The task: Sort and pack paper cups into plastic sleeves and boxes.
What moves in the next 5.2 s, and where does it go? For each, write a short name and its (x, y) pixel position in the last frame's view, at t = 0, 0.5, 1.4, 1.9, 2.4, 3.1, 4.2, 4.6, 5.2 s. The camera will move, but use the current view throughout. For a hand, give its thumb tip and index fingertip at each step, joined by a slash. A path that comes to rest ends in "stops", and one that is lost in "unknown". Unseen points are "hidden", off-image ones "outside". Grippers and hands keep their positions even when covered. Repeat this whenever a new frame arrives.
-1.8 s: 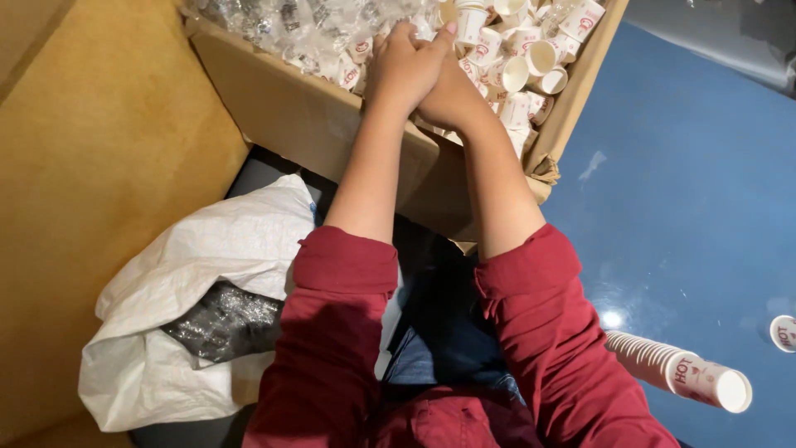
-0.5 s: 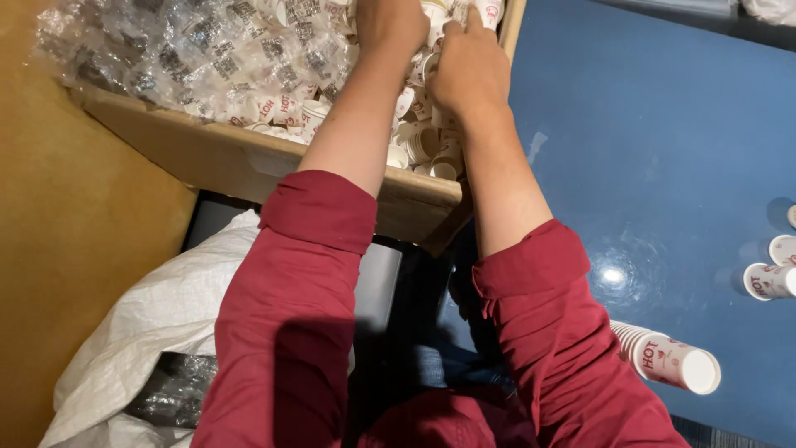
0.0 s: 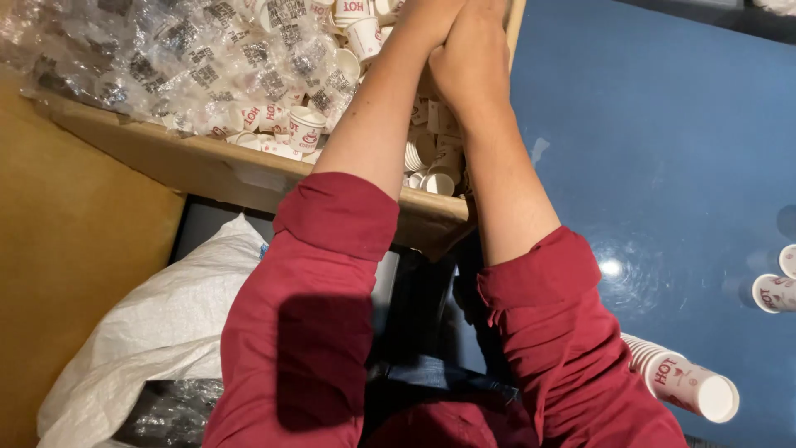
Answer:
tall stack of paper cups: (680, 380) (680, 380) (680, 380) (680, 380) (680, 380) (610, 379) outside outside outside
clear printed plastic sleeve: hidden hidden outside outside (530, 414) (532, 380) (592, 427) (561, 422) (603, 440)
right hand: (456, 42)/(466, 4) (436, 28)/(452, 8) outside outside outside/(611, 442) (570, 411)/(598, 377) outside outside outside

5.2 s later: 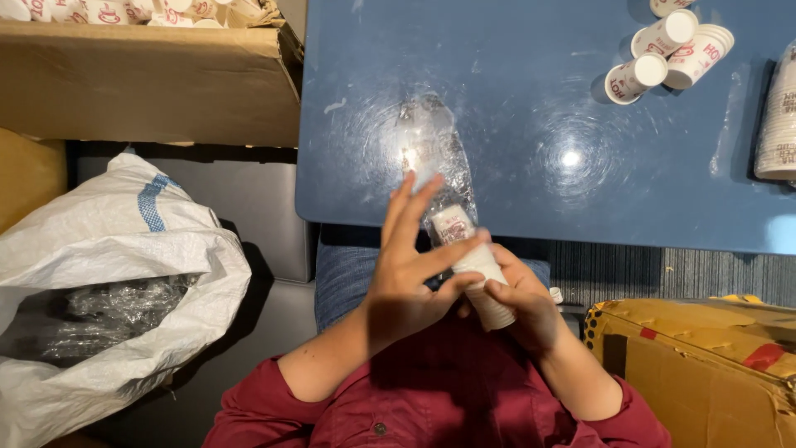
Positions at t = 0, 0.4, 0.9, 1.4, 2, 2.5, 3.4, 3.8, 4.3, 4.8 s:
tall stack of paper cups: (474, 266) (472, 266) (469, 254) (461, 240) (484, 235) (467, 246) (481, 260) (450, 229) stops
clear printed plastic sleeve: (438, 168) (436, 169) (454, 179) (431, 189) (464, 196) (457, 228) (484, 264) (460, 237) (446, 230) (449, 228)
left hand: (470, 268)/(483, 250) (448, 239)/(447, 206) (474, 273)/(473, 236) (464, 266)/(469, 234) (499, 309)/(484, 253) (484, 291)/(494, 238) (476, 282)/(479, 231) (475, 265)/(485, 229) (454, 254)/(462, 218) (450, 253)/(465, 215)
right hand: (492, 284)/(465, 254) (489, 279)/(475, 253) (498, 286)/(490, 226) (520, 291)/(484, 225) (479, 272)/(490, 247) (501, 256)/(495, 270) (502, 260)/(507, 254) (499, 257)/(512, 246) (493, 283)/(514, 279) (501, 281)/(521, 289)

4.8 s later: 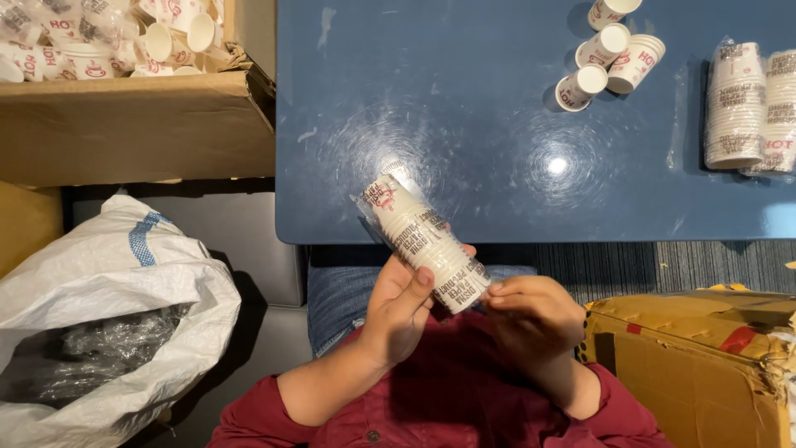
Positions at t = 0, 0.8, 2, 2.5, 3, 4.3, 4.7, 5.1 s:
tall stack of paper cups: (424, 243) (479, 233) (684, 84) (695, 82) (703, 85) stops
clear printed plastic sleeve: (424, 243) (479, 227) (683, 82) (694, 80) (702, 85) stops
left hand: (427, 267)/(442, 228) (490, 256)/(477, 209) (733, 117)/(724, 81) (755, 116)/(744, 59) (660, 110)/(660, 73) outside outside outside
right hand: (481, 291)/(500, 297) (502, 272)/(539, 260) (760, 112)/(789, 84) (777, 104)/(788, 105) outside outside outside outside

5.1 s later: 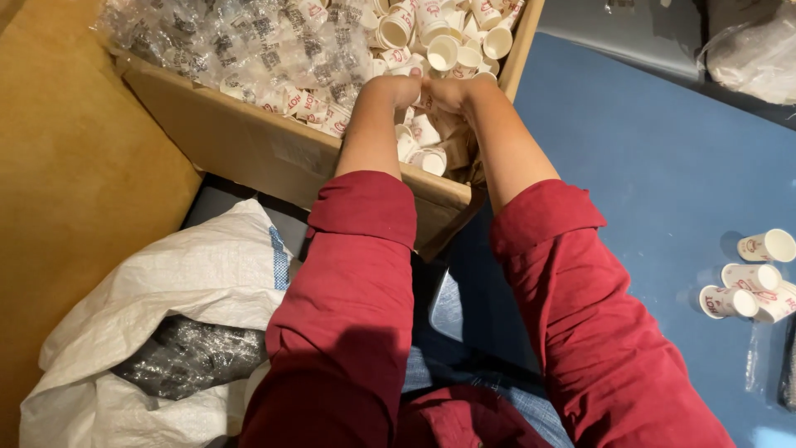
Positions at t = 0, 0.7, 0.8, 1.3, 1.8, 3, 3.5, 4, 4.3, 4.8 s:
handful of loose paper cups: hidden hidden hidden (422, 81) (433, 68) (640, 238) (637, 251) (632, 255) (629, 258) (633, 246)
left hand: (419, 68)/(401, 95) (413, 65)/(410, 90) (415, 64)/(412, 89) (417, 62)/(411, 82) (428, 25)/(415, 55) (689, 282)/(701, 250) (663, 298)/(696, 291) (690, 272)/(691, 221) (677, 279)/(676, 233) (675, 266)/(671, 225)
right hand: (421, 76)/(432, 98) (425, 70)/(414, 83) (422, 69)/(417, 81) (425, 62)/(424, 79) (438, 40)/(419, 53) (686, 275)/(693, 256) (712, 282)/(709, 262) (679, 284)/(709, 254) (644, 342)/(708, 252) (654, 324)/(710, 250)

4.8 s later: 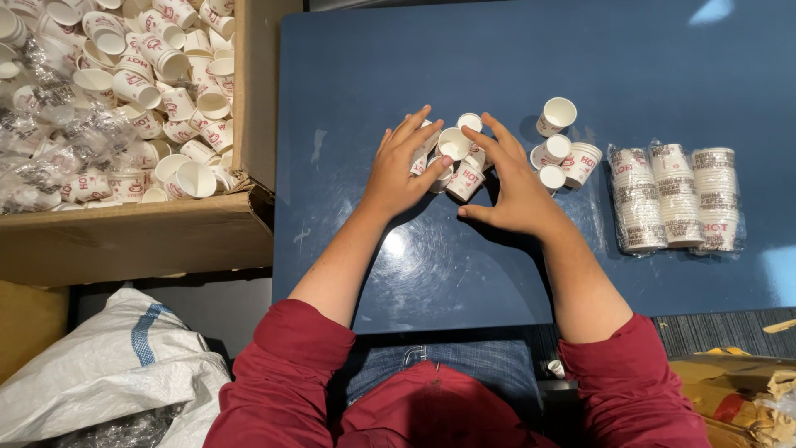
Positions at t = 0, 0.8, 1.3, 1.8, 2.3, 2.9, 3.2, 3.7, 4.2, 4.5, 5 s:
handful of loose paper cups: (451, 154) (432, 156) stops
left hand: (452, 159)/(441, 124) (198, 189)/(192, 178) (203, 157)/(219, 163) (198, 162)/(205, 170) (176, 118)/(198, 152) (187, 123)/(208, 174) (196, 128)/(214, 175) (161, 111)/(200, 159) (232, 197)/(234, 191) (223, 209)/(210, 202) (201, 182)/(210, 152)
right hand: (459, 219)/(462, 133) (248, 209)/(230, 172) (181, 129)/(220, 134) (188, 135)/(236, 149) (175, 158)/(221, 153) (195, 158)/(222, 154) (180, 160)/(208, 162) (181, 166)/(205, 177) (205, 145)/(224, 155) (190, 162)/(207, 170) (206, 142)/(221, 156)

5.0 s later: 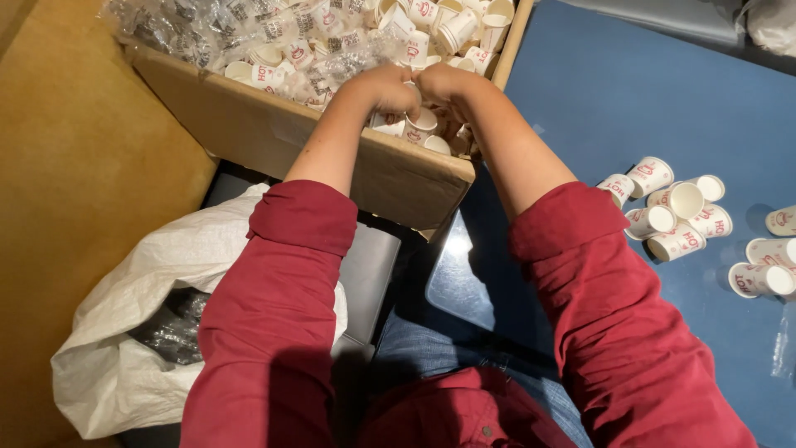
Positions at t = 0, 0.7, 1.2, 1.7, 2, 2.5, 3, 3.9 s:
handful of loose paper cups: (668, 207) (668, 207) (668, 207) (668, 207) (668, 207) (668, 207) (698, 194) (668, 194)
handful of loose paper cups: (417, 97) (576, 50) outside (772, 223) (769, 235) (744, 245) stops
left hand: (413, 120)/(426, 95) (571, 73)/(607, 9) (788, 237)/outside (774, 250)/outside (759, 254)/(787, 235) (771, 144)/(747, 141) (772, 249)/(774, 197) (672, 129)/(661, 126)
right hand: (419, 84)/(418, 101) (612, 15)/(596, 24) outside outside outside outside outside (726, 306)/(751, 308)

